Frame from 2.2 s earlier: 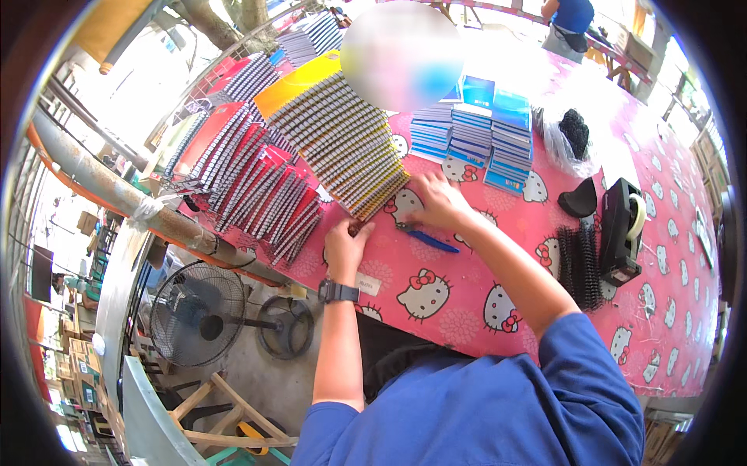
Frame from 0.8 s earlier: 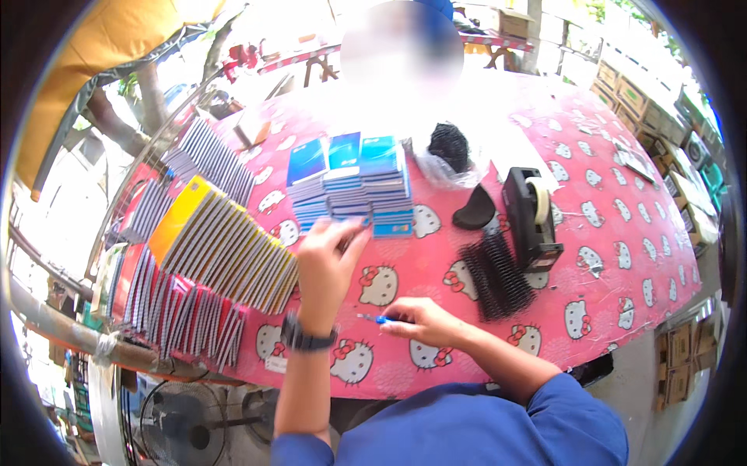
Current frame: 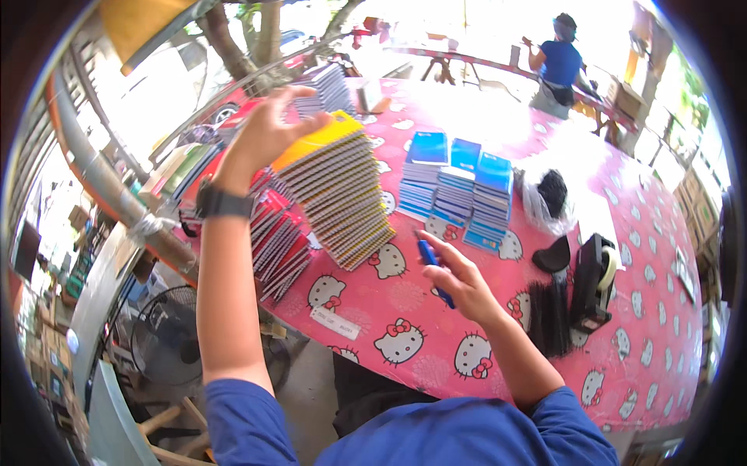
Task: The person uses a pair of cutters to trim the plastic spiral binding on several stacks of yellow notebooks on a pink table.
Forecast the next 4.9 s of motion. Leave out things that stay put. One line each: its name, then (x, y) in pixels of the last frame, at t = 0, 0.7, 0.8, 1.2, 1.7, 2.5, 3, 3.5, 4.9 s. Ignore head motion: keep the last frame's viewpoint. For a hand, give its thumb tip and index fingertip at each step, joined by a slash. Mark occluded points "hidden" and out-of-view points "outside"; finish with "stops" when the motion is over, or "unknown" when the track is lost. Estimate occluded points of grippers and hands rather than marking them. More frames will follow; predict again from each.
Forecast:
blue-handled cutters: (432, 266) (325, 216) (331, 217) (322, 211) (328, 219) (325, 222) (332, 226) (335, 227) (353, 238)
left hand: (328, 122)/(308, 91) (345, 172)/(324, 114) (345, 171)/(324, 114) (344, 172)/(323, 116) (342, 172)/(321, 113) (332, 177)/(329, 113) stops
right hand: (430, 272)/(423, 244) (326, 208)/(315, 198) (328, 205)/(317, 200) (326, 227)/(324, 189) (330, 228)/(333, 194) (329, 232)/(325, 222) (334, 240)/(334, 201) (337, 239)/(338, 216) (340, 249)/(343, 225)

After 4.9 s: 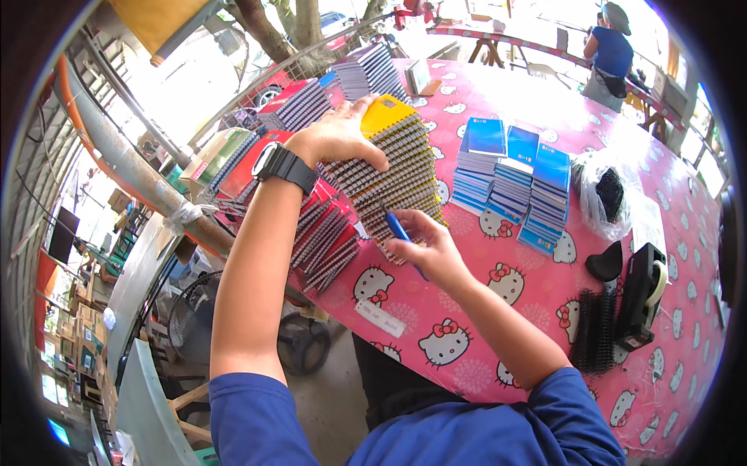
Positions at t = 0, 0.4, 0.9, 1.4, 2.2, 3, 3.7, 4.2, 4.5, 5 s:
blue-handled cutters: (399, 233) (391, 227) (383, 235) (386, 235) (388, 240) (383, 246) (395, 251) (388, 251) (393, 255) (404, 262)
right hand: (385, 246)/(389, 218) (391, 241)/(389, 206) (384, 253)/(387, 213) (383, 245)/(384, 227) (387, 254)/(391, 221) (383, 257)/(389, 227) (393, 252)/(387, 247) (390, 262)/(394, 242) (395, 269)/(397, 234) (396, 262)/(394, 259)

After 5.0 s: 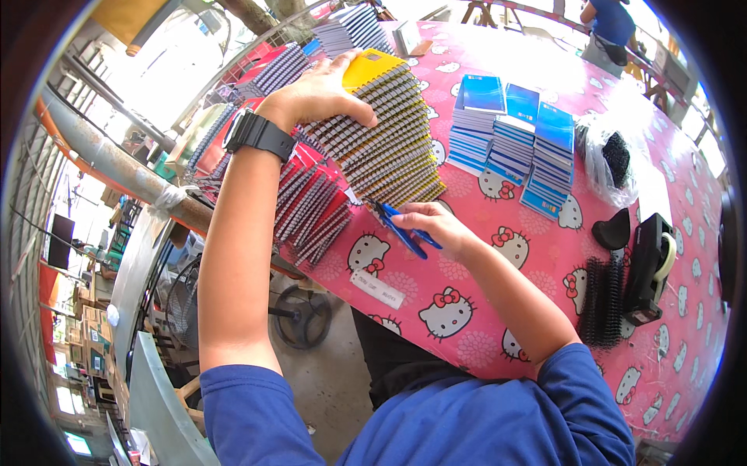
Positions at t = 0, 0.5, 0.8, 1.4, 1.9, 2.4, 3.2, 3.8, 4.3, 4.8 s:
blue-handled cutters: (402, 227) (390, 223) (389, 224) (400, 227) (400, 226) (408, 229) (413, 225) (408, 228) (412, 227) (419, 250)
right hand: (393, 227)/(391, 224) (394, 238)/(395, 200) (393, 236)/(390, 201) (405, 243)/(403, 205) (402, 236)/(398, 201) (400, 229)/(401, 225) (409, 226)/(408, 217) (409, 241)/(408, 211) (414, 244)/(414, 209) (412, 243)/(412, 236)

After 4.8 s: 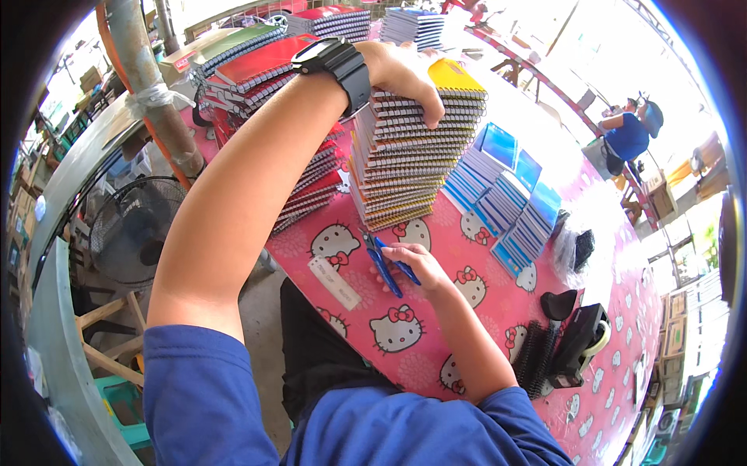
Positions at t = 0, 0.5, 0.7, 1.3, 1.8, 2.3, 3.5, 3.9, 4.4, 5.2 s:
blue-handled cutters: (385, 260) (391, 237) (392, 247) (389, 241) (390, 246) (396, 252) (388, 248) (402, 251) (393, 251) (394, 251)
right hand: (383, 251)/(381, 243) (386, 244)/(392, 225) (393, 239)/(387, 237) (386, 249)/(393, 223) (386, 259)/(397, 226) (391, 242)/(384, 247) (384, 263)/(392, 232) (394, 241)/(391, 248) (390, 266)/(399, 236) (388, 268)/(397, 239)

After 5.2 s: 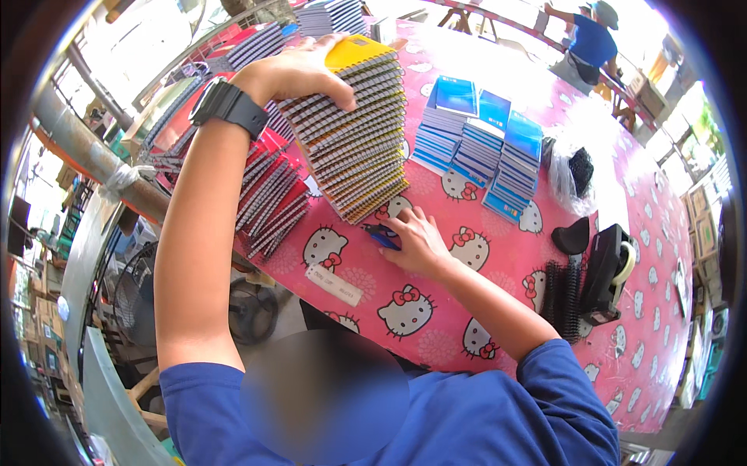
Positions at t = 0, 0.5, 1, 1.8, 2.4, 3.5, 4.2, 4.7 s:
blue-handled cutters: (382, 235) (399, 225) (467, 225) (485, 231) stops
stack of yellow spiral notebooks: (351, 128) (351, 128) (351, 128) (336, 127) (348, 125) (385, 129) (367, 128) (366, 128)
left hand: (343, 105)/(345, 36) (340, 102)/(340, 32) (186, 96)/(223, 59) (315, 199)/(315, 184) (328, 200)/(325, 191) (366, 223)/(353, 205) (303, 186)/(327, 175) (301, 177)/(322, 163)
right hand: (386, 253)/(386, 222) (377, 221)/(380, 232) (459, 241)/(476, 215) (396, 211)/(398, 200) (401, 172)/(396, 166) (432, 164)/(410, 162) (424, 152)/(399, 159) (426, 149)/(411, 145)

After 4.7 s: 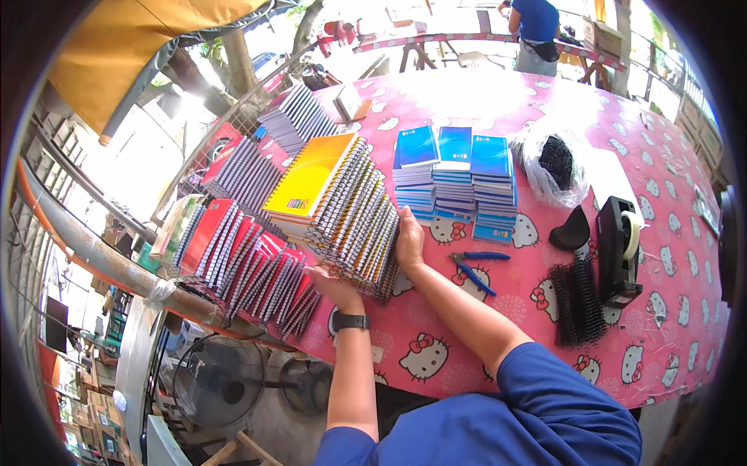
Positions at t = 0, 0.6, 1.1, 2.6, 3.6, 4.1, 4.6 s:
blue-handled cutters: (473, 266) (473, 266) (473, 266) (346, 231) (351, 237) (355, 239) (362, 240)
left hand: (306, 266)/(323, 248) (276, 251)/(294, 216) (258, 245)/(268, 232) (314, 239)/(301, 246) (315, 245)/(302, 247) (316, 249)/(302, 248) (319, 254)/(307, 249)
right hand: (404, 208)/(393, 207) (387, 187)/(377, 190) (410, 237)/(427, 213) (364, 252)/(364, 212) (367, 257)/(373, 225) (378, 266)/(375, 232) (380, 263)/(383, 235)

